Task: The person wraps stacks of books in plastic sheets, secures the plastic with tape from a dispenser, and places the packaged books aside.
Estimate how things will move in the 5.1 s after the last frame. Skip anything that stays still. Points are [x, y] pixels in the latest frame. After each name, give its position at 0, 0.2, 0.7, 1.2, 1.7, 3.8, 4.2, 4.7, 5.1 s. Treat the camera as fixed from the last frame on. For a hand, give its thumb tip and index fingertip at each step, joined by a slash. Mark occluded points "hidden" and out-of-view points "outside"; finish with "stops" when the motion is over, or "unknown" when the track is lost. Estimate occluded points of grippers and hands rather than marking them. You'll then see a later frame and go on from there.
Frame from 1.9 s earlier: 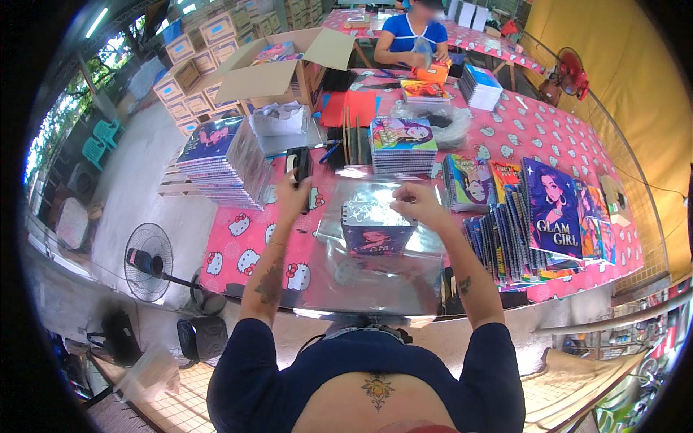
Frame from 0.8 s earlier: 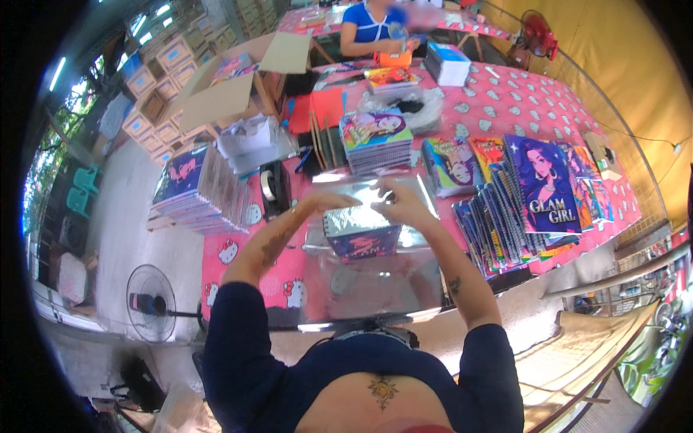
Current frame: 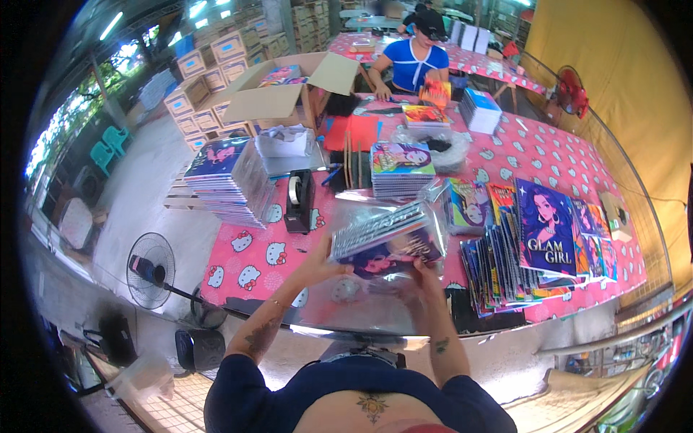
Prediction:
plastic-wrapped Glam Girl notebook bundle: [384, 242] [385, 250] [358, 257] [350, 254] [365, 261] [378, 275] [382, 261] [380, 256] [378, 255]
left hand: [353, 264]/[343, 225] [357, 257]/[348, 222] [297, 204]/[293, 207] [286, 221]/[284, 219] [354, 224]/[360, 221] [368, 265]/[376, 251] [379, 226]/[380, 223] [294, 213]/[294, 213] [287, 222]/[283, 222]
right hand: [412, 262]/[408, 246] [407, 259]/[416, 232] [375, 257]/[379, 228] [350, 247]/[356, 226] [387, 273]/[391, 254] [397, 258]/[398, 252] [395, 245]/[397, 227] [396, 235]/[397, 228] [396, 236]/[395, 229]

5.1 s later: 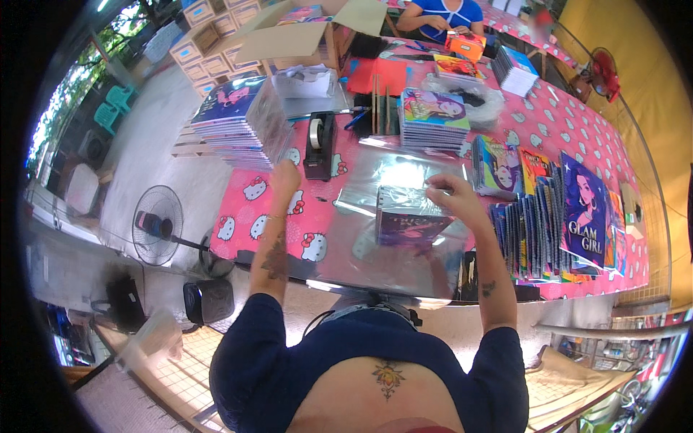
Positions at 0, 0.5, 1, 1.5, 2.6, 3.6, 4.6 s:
plastic-wrapped Glam Girl notebook bundle: [412, 215] [403, 215] [409, 204] [215, 84] [219, 87] stops
stack of Glam Girl spiral notebooks: [583, 210] [583, 210] [583, 210] [583, 210] [580, 217] [462, 224] [445, 250]
left hand: [300, 169]/[297, 169] [407, 189]/[403, 188] [387, 222]/[379, 193] [206, 89]/[193, 114] [540, 211]/[579, 198] [410, 240]/[416, 214] [436, 255]/[436, 199]
right hand: [425, 192]/[424, 183] [423, 194]/[423, 179] [425, 211]/[434, 185] [419, 216]/[417, 205] [579, 267]/[608, 258] [472, 268]/[508, 217] [441, 263]/[466, 231]

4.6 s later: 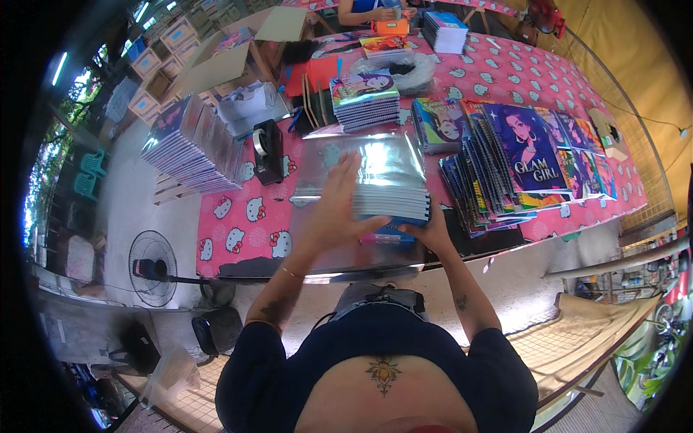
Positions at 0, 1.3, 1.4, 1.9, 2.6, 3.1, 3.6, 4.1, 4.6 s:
stack of Glam Girl spiral notebooks: [390, 211] [358, 195] stops
left hand: [381, 218]/[362, 164] [340, 187]/[325, 192] [329, 196]/[317, 195] [322, 257]/[324, 249] [330, 155]/[328, 155] [361, 145]/[362, 140] [359, 149]/[355, 144] [357, 191]/[359, 184] [356, 195]/[359, 184]
right hand: [397, 228]/[416, 190] [394, 195]/[396, 200] [397, 204]/[400, 207] [385, 261]/[383, 255] [333, 233]/[337, 208] [332, 223]/[340, 205] [335, 224]/[339, 204] [336, 237]/[342, 205] [389, 203]/[398, 178]

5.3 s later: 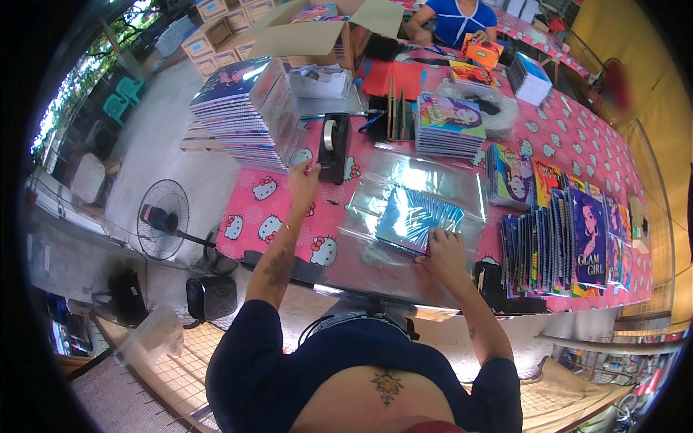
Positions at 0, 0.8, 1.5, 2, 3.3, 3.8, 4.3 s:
stack of Glam Girl spiral notebooks: [419, 221] [421, 224] [422, 221] [414, 211] [414, 211] [412, 207] [409, 209]
clear plastic sheet: [414, 216] [420, 220] [424, 221] [420, 206] [420, 206] [420, 197] [415, 201]
left hand: [321, 169]/[318, 165] [419, 213]/[408, 218] [413, 259]/[422, 247] [344, 178]/[344, 166] [376, 165]/[382, 157] [369, 165]/[388, 155] [391, 172]/[396, 165]
right hand: [420, 261]/[431, 230] [416, 260]/[429, 230] [433, 196]/[435, 200] [465, 202]/[458, 186] [458, 215]/[487, 181] [429, 230]/[422, 205] [426, 232]/[418, 206]

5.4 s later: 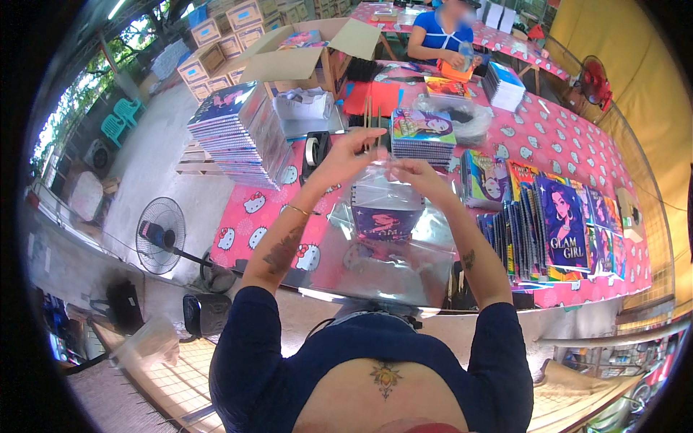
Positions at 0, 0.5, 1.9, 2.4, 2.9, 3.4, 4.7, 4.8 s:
clear plastic sheet: [387, 193] [386, 199] [388, 203] [389, 204] [390, 212] [394, 206] [380, 206] [380, 207]
left hand: [379, 154]/[379, 141] [368, 213]/[376, 178] [301, 187]/[301, 188] [390, 186]/[384, 187] [397, 211]/[397, 174] [353, 222]/[342, 198] [358, 179]/[367, 167] [358, 180]/[367, 170]
right hand: [395, 171]/[388, 165] [400, 215]/[396, 183] [401, 186]/[400, 179] [399, 188]/[401, 171] [404, 230]/[395, 216] [412, 224]/[424, 198] [363, 206]/[367, 181] [365, 207]/[370, 182]

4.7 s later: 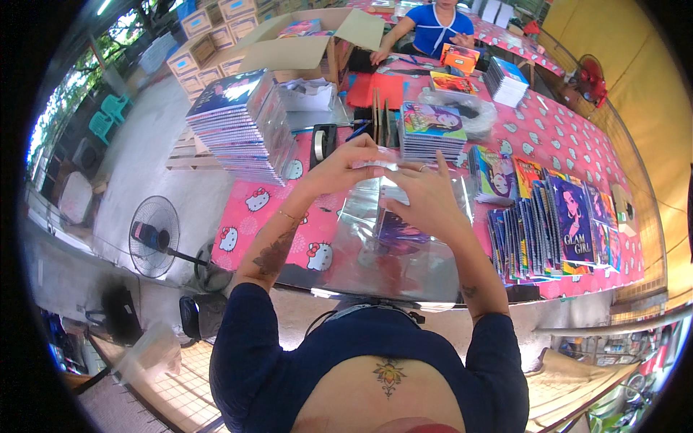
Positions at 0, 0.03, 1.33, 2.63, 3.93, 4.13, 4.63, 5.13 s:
clear plastic sheet: [405, 206] [404, 206] [412, 202] [416, 194] [408, 190] [411, 192] [410, 207] [410, 201]
left hand: [382, 177]/[391, 165] [381, 178]/[391, 168] [389, 174]/[396, 166] [376, 164]/[398, 157] [390, 174]/[394, 159] [394, 186]/[401, 173] [399, 215]/[404, 194] [397, 193]/[395, 178]
right hand: [386, 205]/[389, 179] [389, 206]/[392, 180] [423, 232]/[428, 202] [441, 188]/[430, 187] [407, 167]/[412, 163] [415, 169]/[408, 149] [422, 213]/[419, 202] [425, 196]/[424, 179]

